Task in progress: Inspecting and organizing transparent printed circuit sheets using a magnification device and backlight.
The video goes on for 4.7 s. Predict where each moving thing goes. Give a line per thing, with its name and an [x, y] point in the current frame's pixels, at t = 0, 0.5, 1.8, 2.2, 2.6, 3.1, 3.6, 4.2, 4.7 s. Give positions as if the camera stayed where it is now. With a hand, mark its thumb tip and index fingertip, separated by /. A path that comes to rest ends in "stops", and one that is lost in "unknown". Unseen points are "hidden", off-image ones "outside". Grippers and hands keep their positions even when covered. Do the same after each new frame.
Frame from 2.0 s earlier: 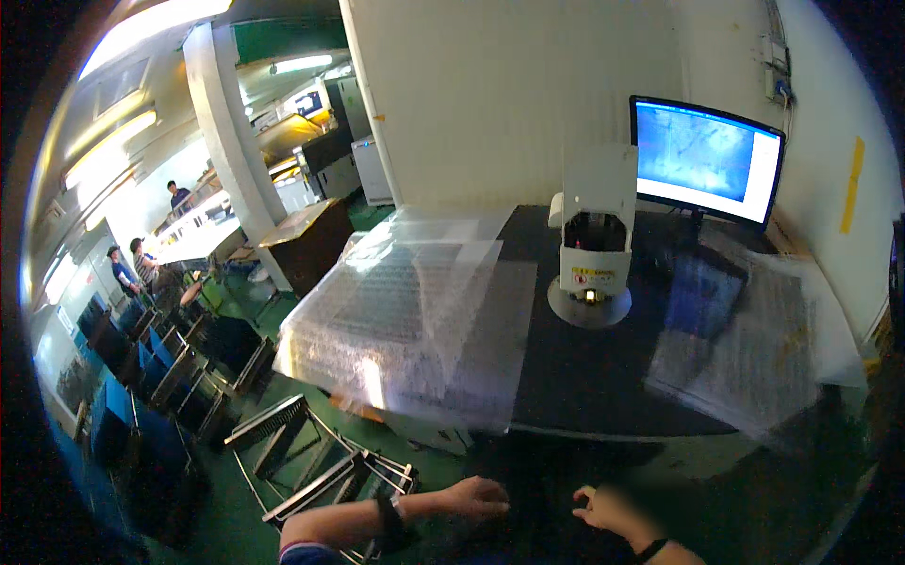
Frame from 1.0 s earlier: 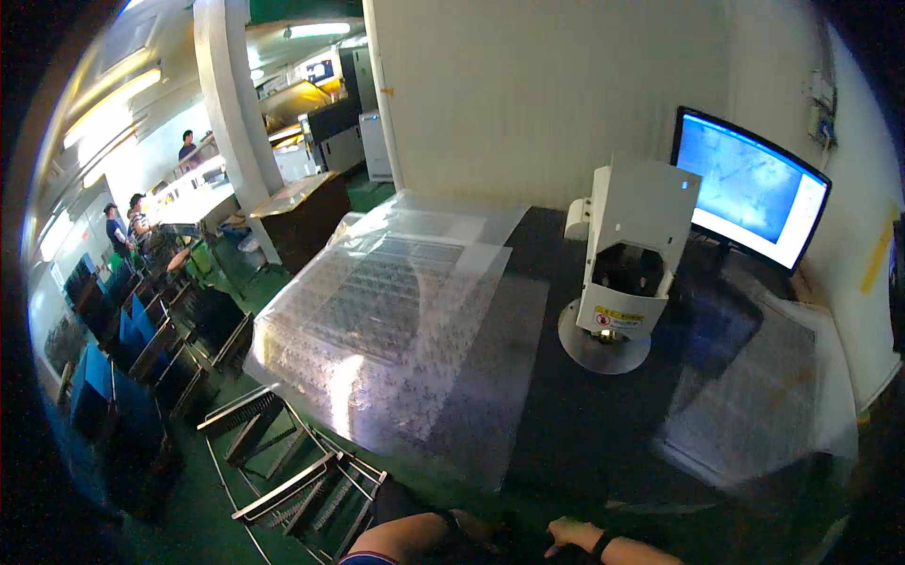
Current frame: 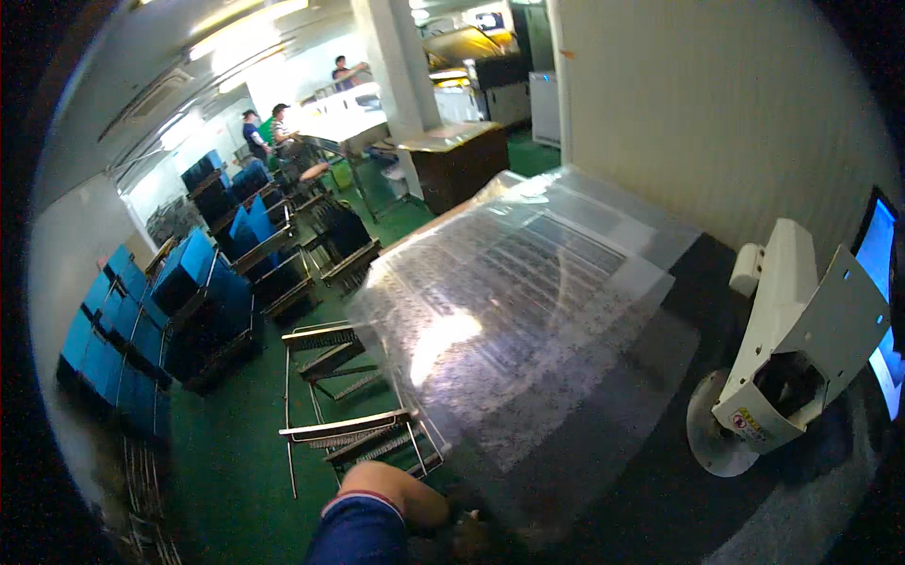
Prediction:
left hand: [482, 554]/[492, 539] outside/[504, 553] outside outside outside [531, 555]/[548, 538] [545, 547]/[552, 535] [553, 539]/[563, 523] [553, 532]/[567, 515]

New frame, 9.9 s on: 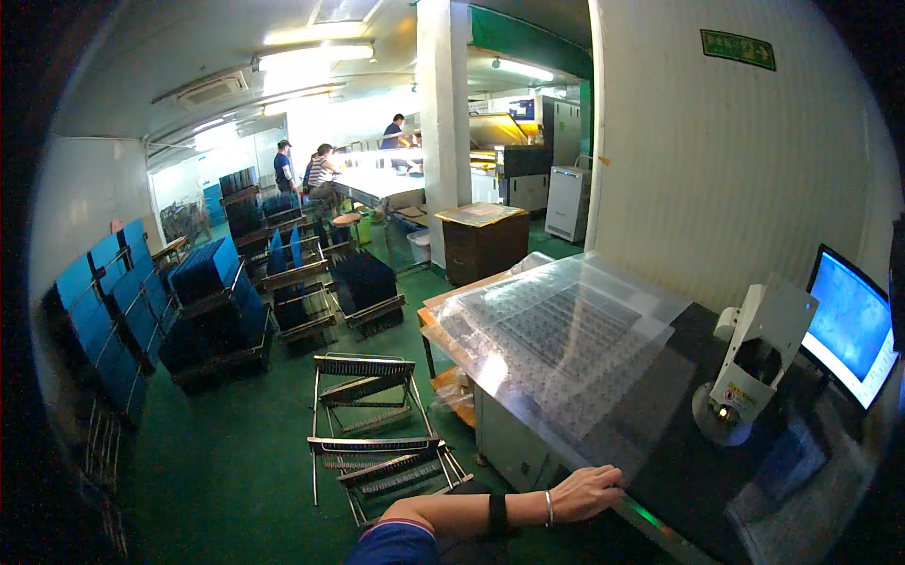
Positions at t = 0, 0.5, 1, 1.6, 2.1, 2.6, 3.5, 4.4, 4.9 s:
transparent printed circuit film sheet: [566, 374] [566, 374] [566, 374] [566, 374] [566, 374] [566, 374] [566, 374] [568, 373] [566, 446]
left hand: [611, 503]/[623, 495] [606, 503]/[616, 494] [605, 505]/[618, 495] [600, 500]/[614, 492] [601, 496]/[617, 489] [608, 491]/[618, 486] [456, 470]/[454, 466] [571, 453]/[571, 461] [455, 443]/[464, 445]
right hand: outside outside outside outside outside outside outside [607, 552]/[616, 534] outside

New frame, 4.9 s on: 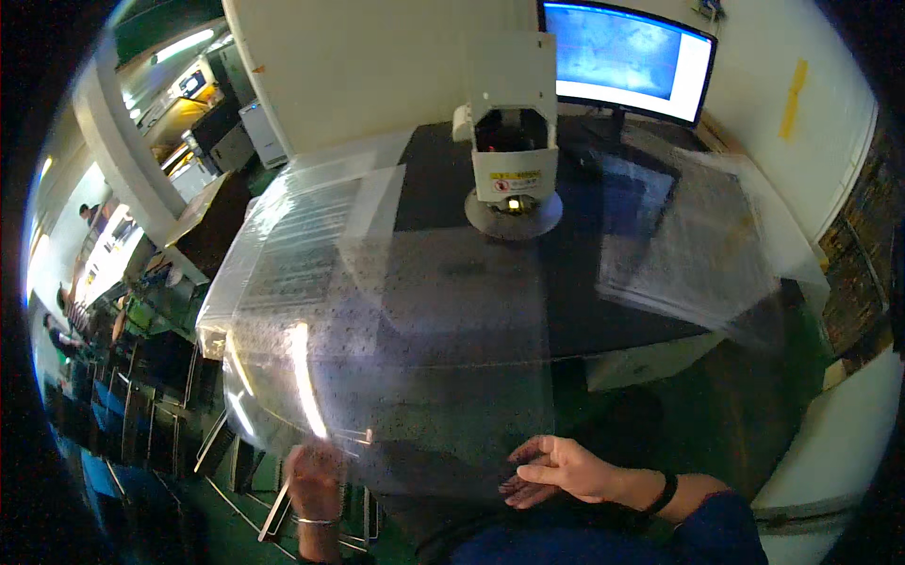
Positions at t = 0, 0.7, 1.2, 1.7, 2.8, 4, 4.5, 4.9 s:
transparent printed circuit film sheet: [392, 353] [412, 369] [421, 349] [421, 349] [422, 348] [420, 371] [424, 358] [424, 352]
left hand: [298, 452]/[307, 445] [253, 468]/[254, 460] [263, 449]/[264, 435] [262, 447]/[265, 433] [261, 444]/[260, 437] [258, 469]/[259, 457] [263, 456]/[264, 447] [266, 450]/[267, 444]
right hand: [523, 471]/[515, 464] [572, 469]/[563, 473] [587, 436]/[580, 439] [587, 432]/[581, 435] [589, 425]/[583, 427] [589, 462]/[567, 444] [591, 424]/[580, 423] [592, 418]/[582, 417]

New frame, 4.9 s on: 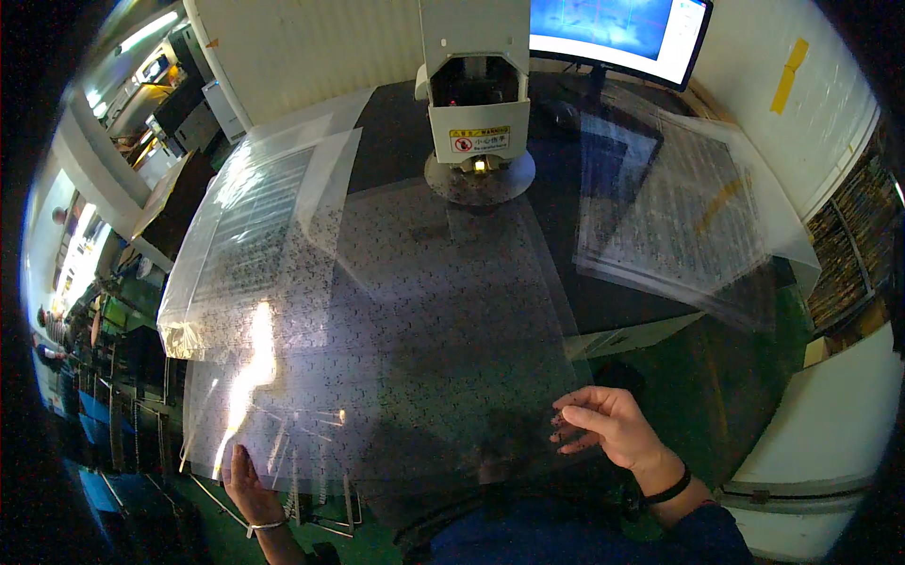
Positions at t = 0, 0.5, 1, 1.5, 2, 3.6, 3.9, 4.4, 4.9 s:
transparent printed circuit film sheet: [387, 331] [387, 328] [386, 328] [376, 338] [303, 371] [566, 354] [568, 354] [607, 332] [613, 308]
left hand: [233, 452]/[234, 444] [235, 449]/[235, 440] [235, 448]/[236, 437] [241, 451]/[244, 445] [224, 489]/[225, 484] [408, 480]/[417, 466] [420, 473]/[424, 468] [454, 475]/[458, 461] [457, 439]/[460, 428]
right hand: [571, 410]/[559, 408] [569, 405]/[559, 403] [569, 404]/[558, 402] [568, 405]/[560, 395] [485, 445]/[478, 384] [784, 409]/[775, 387] [759, 402]/[769, 376] [782, 406]/[788, 389] [780, 397]/[789, 380]

